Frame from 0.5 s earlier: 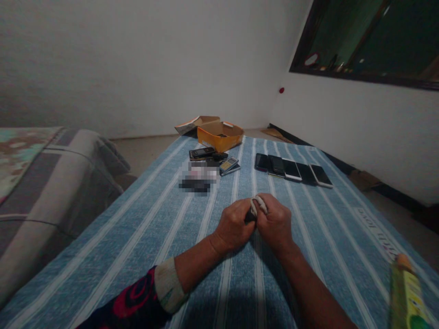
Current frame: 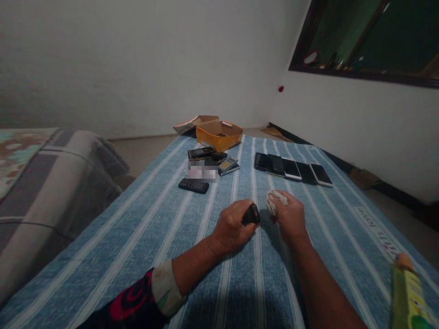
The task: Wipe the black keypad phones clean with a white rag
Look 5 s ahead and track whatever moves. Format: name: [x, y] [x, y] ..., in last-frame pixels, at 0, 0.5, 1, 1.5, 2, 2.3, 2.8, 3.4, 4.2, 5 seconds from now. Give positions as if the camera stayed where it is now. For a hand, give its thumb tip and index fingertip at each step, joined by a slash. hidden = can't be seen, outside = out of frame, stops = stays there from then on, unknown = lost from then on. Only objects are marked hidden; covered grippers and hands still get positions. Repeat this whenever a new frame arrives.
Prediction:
white rag: [274, 202] [262, 212] [262, 218] [258, 210] [262, 214] [258, 211] [272, 207] [260, 201] [260, 201] [263, 210]
left hand: [256, 222]/[256, 206] [257, 221]/[258, 207] [248, 214]/[250, 201] [252, 219]/[257, 211] stops
right hand: [268, 194]/[268, 196] [254, 209]/[253, 203] [252, 216]/[248, 201] [255, 208]/[250, 208] [255, 211]/[251, 205] [256, 208]/[249, 207] [262, 200]/[260, 201] [259, 199]/[254, 199] [258, 197]/[255, 198] [260, 206]/[258, 207]

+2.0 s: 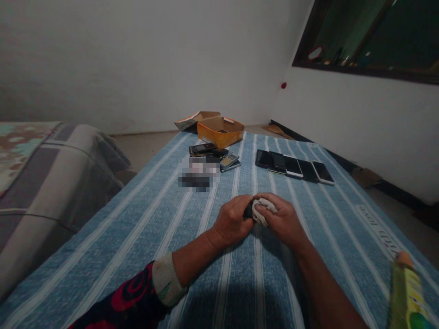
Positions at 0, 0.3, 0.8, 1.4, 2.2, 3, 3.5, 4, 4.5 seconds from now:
white rag: [262, 210] [258, 207] [272, 203] [260, 198] [261, 197] [263, 206] [267, 203] [262, 208] [261, 207]
right hand: [255, 207]/[251, 201] [256, 205]/[249, 203] [263, 197]/[260, 197] [259, 195]/[255, 196] [259, 194]/[255, 195] [260, 202]/[259, 203] [261, 199]/[262, 202] [259, 203]/[262, 206] [257, 200]/[261, 205]

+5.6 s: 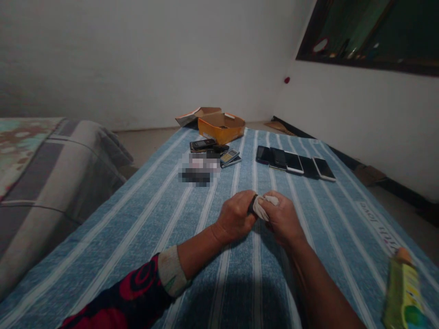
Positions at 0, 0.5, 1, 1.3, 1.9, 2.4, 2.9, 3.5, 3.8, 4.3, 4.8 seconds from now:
white rag: [263, 207] [282, 204] [285, 208] [277, 206] [265, 215] stops
left hand: [256, 210]/[257, 203] [251, 207]/[253, 194] [251, 210]/[255, 198] [252, 210]/[253, 198] [252, 211]/[254, 205] stops
right hand: [255, 199]/[262, 205] [280, 189]/[270, 199] [281, 191]/[275, 203] [279, 191]/[274, 195] [256, 204]/[259, 203] [256, 207]/[260, 207] stops

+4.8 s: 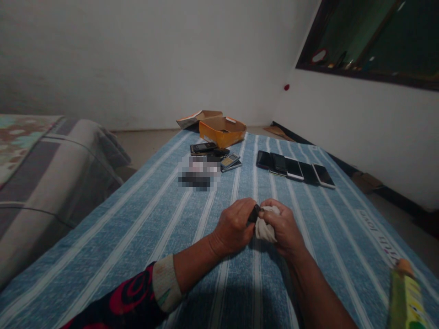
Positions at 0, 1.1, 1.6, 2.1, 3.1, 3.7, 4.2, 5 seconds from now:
white rag: [266, 225] [263, 210] [262, 207] [261, 200] [259, 203] [271, 205] [264, 210] [262, 213]
left hand: [255, 220]/[258, 214] [254, 218]/[257, 211] [252, 218]/[257, 212] [253, 216]/[257, 210] [252, 217]/[257, 210] [255, 216]/[256, 204] [254, 215]/[256, 204] [252, 216]/[255, 207]
right hand: [259, 214]/[263, 214] [257, 214]/[254, 206] [256, 206]/[258, 209] [259, 200]/[257, 199] [258, 205]/[255, 204] [265, 209]/[261, 205] [263, 206]/[256, 197] [256, 216]/[255, 215]

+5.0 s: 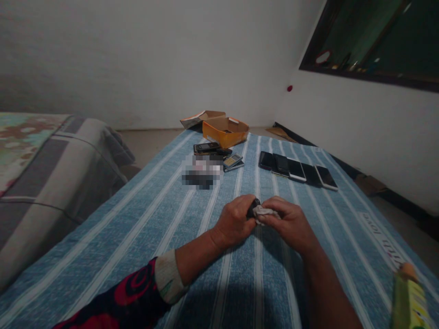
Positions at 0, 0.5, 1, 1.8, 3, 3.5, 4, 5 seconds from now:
white rag: [264, 213] [259, 209] [261, 212] [273, 199] [258, 213] [263, 202] [263, 208] [260, 208]
right hand: [258, 215]/[257, 215] [258, 213]/[255, 209] [257, 209]/[258, 213] [271, 194]/[269, 193] [261, 204]/[258, 205] [266, 200]/[260, 194] [260, 208]/[258, 196] [264, 204]/[259, 210]

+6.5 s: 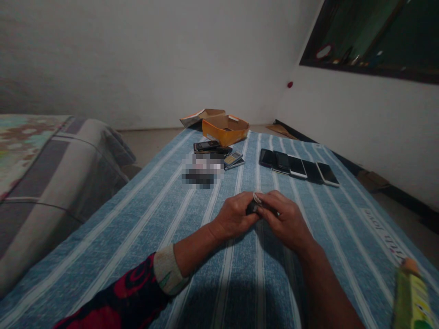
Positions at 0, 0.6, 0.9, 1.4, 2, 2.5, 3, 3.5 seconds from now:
white rag: [259, 201] [272, 198] [258, 199] [267, 205] [272, 200] [261, 201] [258, 204] [274, 194]
right hand: [260, 209]/[250, 199] [272, 200]/[270, 189] [259, 206]/[252, 203] [274, 197]/[269, 197] [280, 189]/[280, 185] [260, 213]/[258, 196] [260, 204]/[256, 206] [272, 190]/[276, 182]

